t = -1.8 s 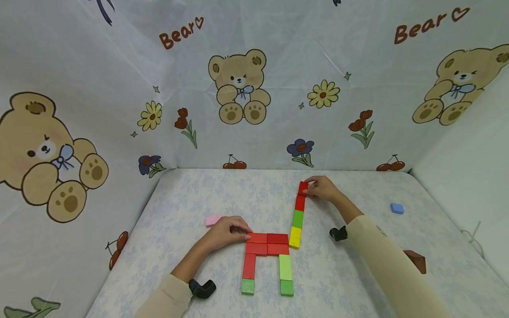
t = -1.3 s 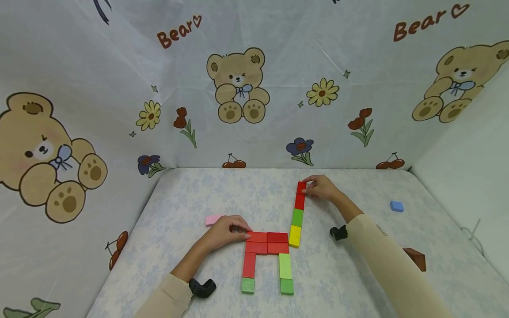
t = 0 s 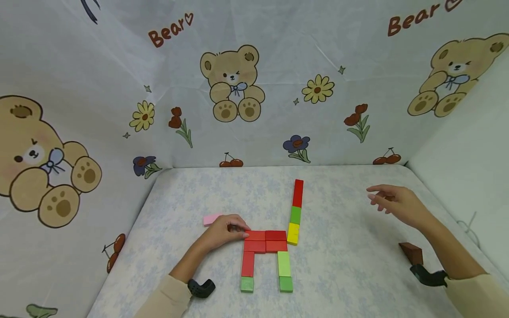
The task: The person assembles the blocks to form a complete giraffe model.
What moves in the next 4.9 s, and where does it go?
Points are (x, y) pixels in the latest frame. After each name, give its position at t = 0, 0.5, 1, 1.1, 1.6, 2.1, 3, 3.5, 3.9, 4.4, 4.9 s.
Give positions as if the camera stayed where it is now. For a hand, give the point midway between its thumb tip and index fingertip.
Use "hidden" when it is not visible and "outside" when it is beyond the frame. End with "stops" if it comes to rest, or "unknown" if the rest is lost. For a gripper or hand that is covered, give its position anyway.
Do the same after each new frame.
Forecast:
small blue block: (393, 201) (393, 201) (393, 201) (393, 201) (390, 201) (351, 184) (307, 177) (305, 176) (301, 177) stops
right hand: (373, 195) (404, 217) (409, 209) (406, 207) (396, 203) (357, 186) (313, 179) (312, 176) (307, 176) (307, 177) (326, 178)

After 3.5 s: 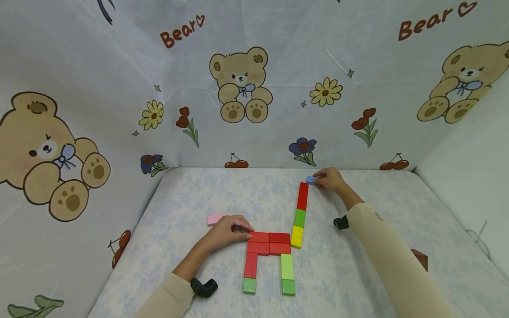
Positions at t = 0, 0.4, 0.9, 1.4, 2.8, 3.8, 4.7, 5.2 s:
brown wedge block: (421, 259) (421, 259) (421, 259) hidden (418, 261) (405, 245) (358, 206) (334, 186)
right hand: (317, 180) (313, 179) (313, 180) (332, 182) (420, 260) (412, 246) (362, 208) (338, 188)

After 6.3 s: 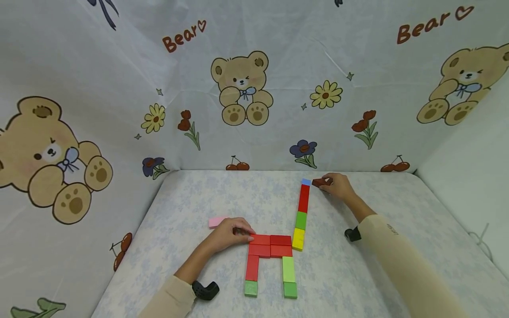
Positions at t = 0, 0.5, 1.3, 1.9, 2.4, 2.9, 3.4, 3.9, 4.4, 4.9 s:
pink rectangular block: (217, 222) (217, 222) (217, 222) (217, 222) (217, 222) (217, 222) (219, 221) (220, 221) (226, 230) (237, 239)
right hand: (325, 184) (324, 183) (329, 184) (325, 202) (308, 232) (295, 248) stops

